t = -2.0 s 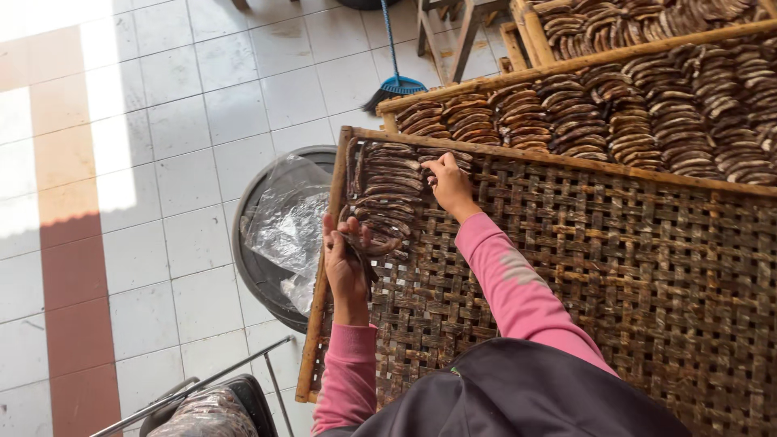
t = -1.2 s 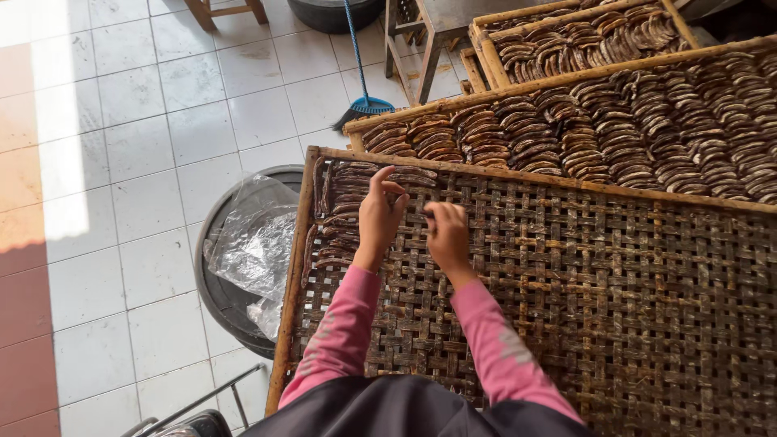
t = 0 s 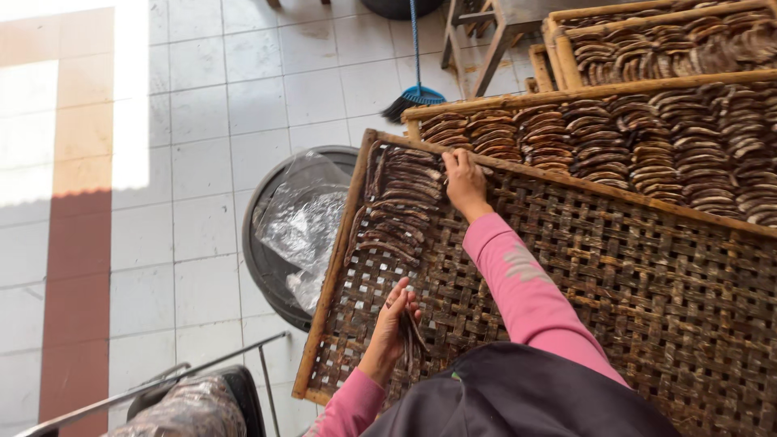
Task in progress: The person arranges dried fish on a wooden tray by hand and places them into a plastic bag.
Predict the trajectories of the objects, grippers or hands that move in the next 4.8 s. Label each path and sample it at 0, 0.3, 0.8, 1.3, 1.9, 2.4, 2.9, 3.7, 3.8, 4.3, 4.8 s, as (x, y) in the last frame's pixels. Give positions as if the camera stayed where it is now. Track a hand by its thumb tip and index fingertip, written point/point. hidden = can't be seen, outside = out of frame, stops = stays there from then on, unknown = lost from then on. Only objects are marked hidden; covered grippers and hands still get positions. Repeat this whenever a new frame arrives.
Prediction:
bunch of brown dried fish: (412, 331) (393, 321) (536, 425) (515, 423) (274, 311) (397, 323) (420, 325) (408, 325) (426, 361) (436, 366) (285, 323)
left hand: (402, 291)/(406, 278) (383, 283)/(377, 268) (357, 268)/(344, 246) (347, 287)/(361, 276) (236, 290)/(245, 269) (338, 261)/(318, 241) (338, 275)/(329, 245) (347, 272)/(333, 242) (377, 272)/(368, 242) (394, 254)/(401, 241) (245, 299)/(257, 281)
right hand: (451, 166)/(448, 156) (466, 181)/(461, 177) (542, 397)/(541, 391) (527, 398)/(529, 389) (356, 274)/(348, 260) (409, 297)/(406, 293) (419, 302)/(421, 300) (415, 304)/(414, 297) (446, 330)/(439, 323) (457, 336)/(454, 327) (368, 239)/(361, 230)

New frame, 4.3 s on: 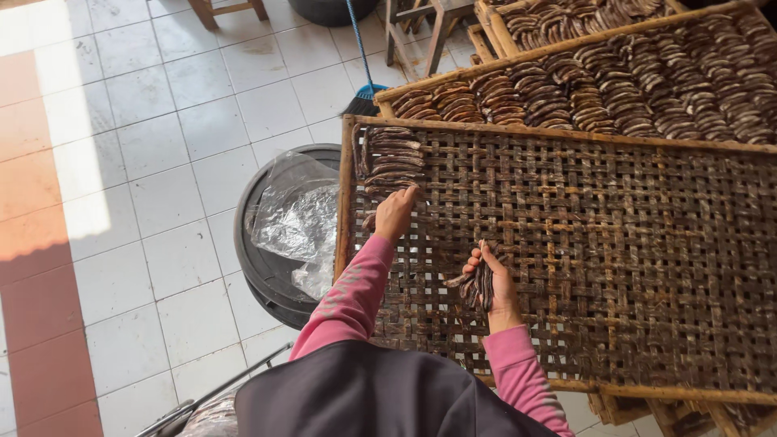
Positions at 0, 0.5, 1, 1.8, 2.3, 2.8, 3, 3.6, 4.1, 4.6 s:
clear plastic bag of dried fish: (212, 421) (212, 421) (212, 421) (212, 421) (212, 421) (212, 421) outside outside outside outside
bunch of brown dried fish: (476, 280) (329, 279) (452, 251) (469, 320) (422, 365) outside outside outside outside outside
bunch of brown dried fish: hidden hidden (356, 221) (362, 229) outside outside outside outside outside outside
left hand: (411, 201)/(416, 186) (288, 263)/(293, 248) (374, 209)/(357, 184) (394, 210)/(396, 200) outside/(336, 422) outside outside outside outside outside
right hand: (488, 247)/(482, 244) (382, 196)/(374, 189) (455, 233)/(454, 230) (480, 289)/(474, 282) (392, 346)/(389, 347) outside outside outside outside outside

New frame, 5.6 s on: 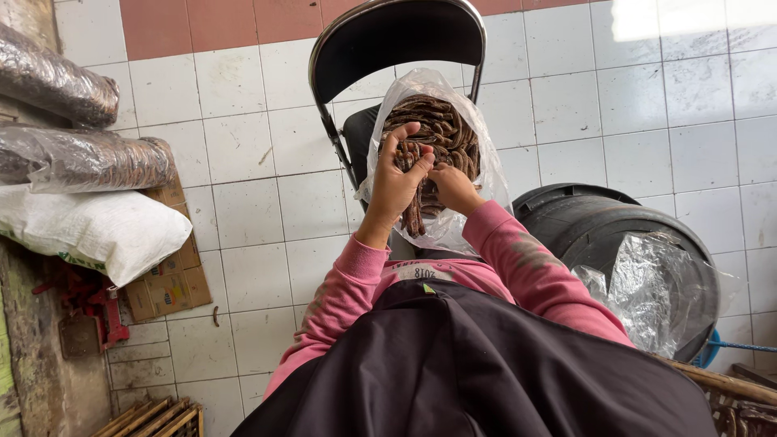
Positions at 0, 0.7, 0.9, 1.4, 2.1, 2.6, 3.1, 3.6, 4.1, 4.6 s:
bunch of brown dried fish: (413, 185) (428, 187) (419, 183) (408, 186) stops
left hand: (430, 156)/(419, 129) (456, 178)/(434, 142) (444, 166)/(426, 140) (416, 162)/(410, 142) (417, 158)/(407, 139) (416, 158)/(406, 141) (415, 158)/(404, 144) stops
right hand: (437, 188)/(428, 178) (455, 143)/(445, 142) (447, 154)/(440, 139) (453, 140)/(446, 135) (445, 190)/(440, 163) (441, 178)/(440, 165) (440, 174)/(440, 161) (440, 175)/(438, 167) (441, 180)/(432, 172) (436, 180)/(438, 169)

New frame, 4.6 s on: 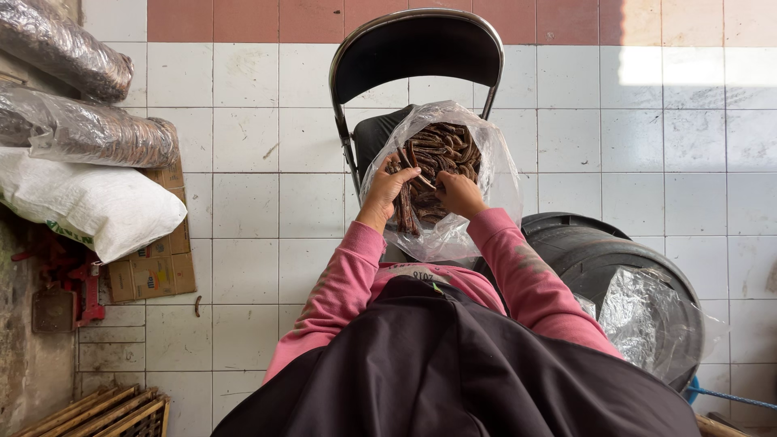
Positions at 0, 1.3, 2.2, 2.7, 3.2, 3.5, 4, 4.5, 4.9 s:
bunch of brown dried fish: (406, 195) (409, 202) (410, 201) (411, 202) (414, 199) (412, 197) (416, 182) (413, 191) (425, 180)
left hand: (418, 171)/(408, 158) (420, 177)/(411, 163) (425, 177)/(411, 162) (430, 183)/(415, 168) (421, 172)/(411, 167) (417, 172)/(413, 165) (424, 154)/(415, 149) (417, 164)/(409, 163) (436, 148)/(429, 150)
right hand: (437, 193)/(441, 182) (438, 189)/(442, 180) (444, 169)/(445, 163) (439, 179)/(440, 172) (450, 158)/(446, 147) (445, 175)/(438, 168) (425, 168)/(423, 155) (448, 170)/(447, 164) (457, 179)/(450, 172)

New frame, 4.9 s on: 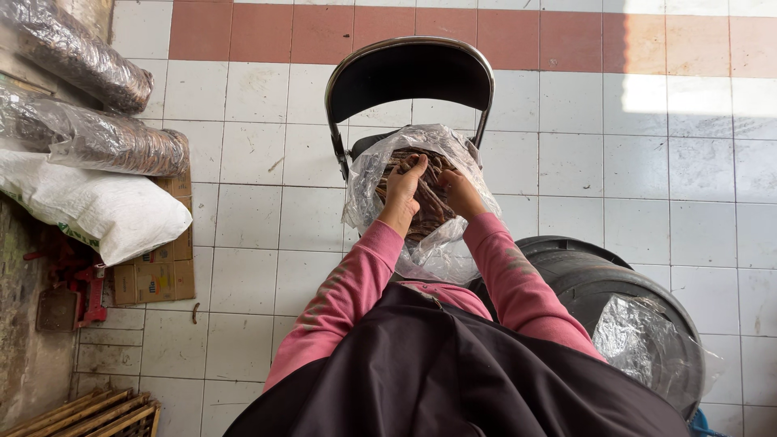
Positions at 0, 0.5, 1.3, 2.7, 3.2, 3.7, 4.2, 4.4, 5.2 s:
left hand: (424, 158)/(418, 161) (413, 172)/(406, 174) (411, 168)/(406, 169) (416, 173)/(408, 166) (412, 171)/(403, 166) (410, 166)/(401, 161) (420, 175)/(402, 164) stops
right hand: (447, 188)/(440, 181) (431, 171)/(429, 160) (449, 169)/(455, 166) (424, 179)/(420, 173) (425, 178)/(420, 161) (445, 166)/(441, 169) (452, 177)/(447, 172) (437, 170)/(430, 164) (452, 178)/(447, 172)

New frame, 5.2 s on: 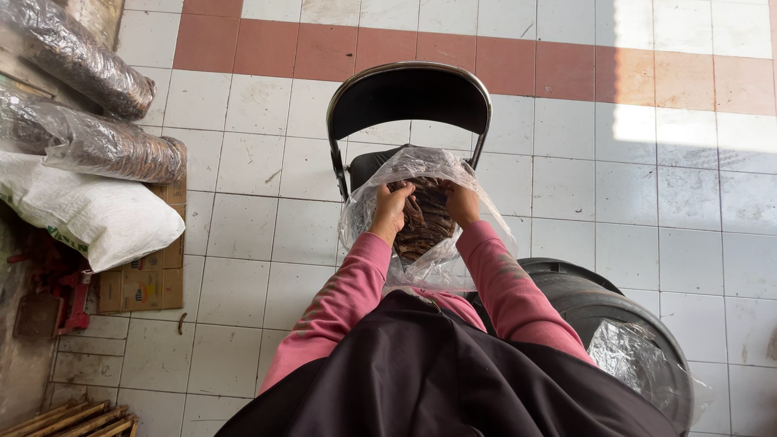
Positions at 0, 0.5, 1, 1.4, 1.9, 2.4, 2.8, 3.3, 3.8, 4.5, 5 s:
clear plastic bag of dried fish: (422, 218) (422, 218) (422, 218) (422, 218) (422, 218) (422, 218) (404, 218) (415, 224) (412, 228) (405, 231) (398, 231)
left hand: (412, 184)/(403, 175) (411, 185)/(403, 176) (413, 186)/(404, 179) (408, 179)/(402, 176) (408, 181)/(401, 178) (409, 186)/(401, 184) (415, 185)/(410, 180) (417, 178)/(405, 172) (423, 182)/(416, 176) (410, 193)/(407, 187) (394, 184)/(383, 176)
right hand: (447, 191)/(443, 184) (451, 183)/(447, 180) (450, 185)/(447, 177) (423, 182)/(418, 176) (445, 178)/(443, 174) (452, 185)/(449, 177) (440, 183)/(437, 177) (457, 169)/(449, 167) (440, 194)/(441, 190) (438, 183)/(439, 177) (428, 198)/(433, 196)

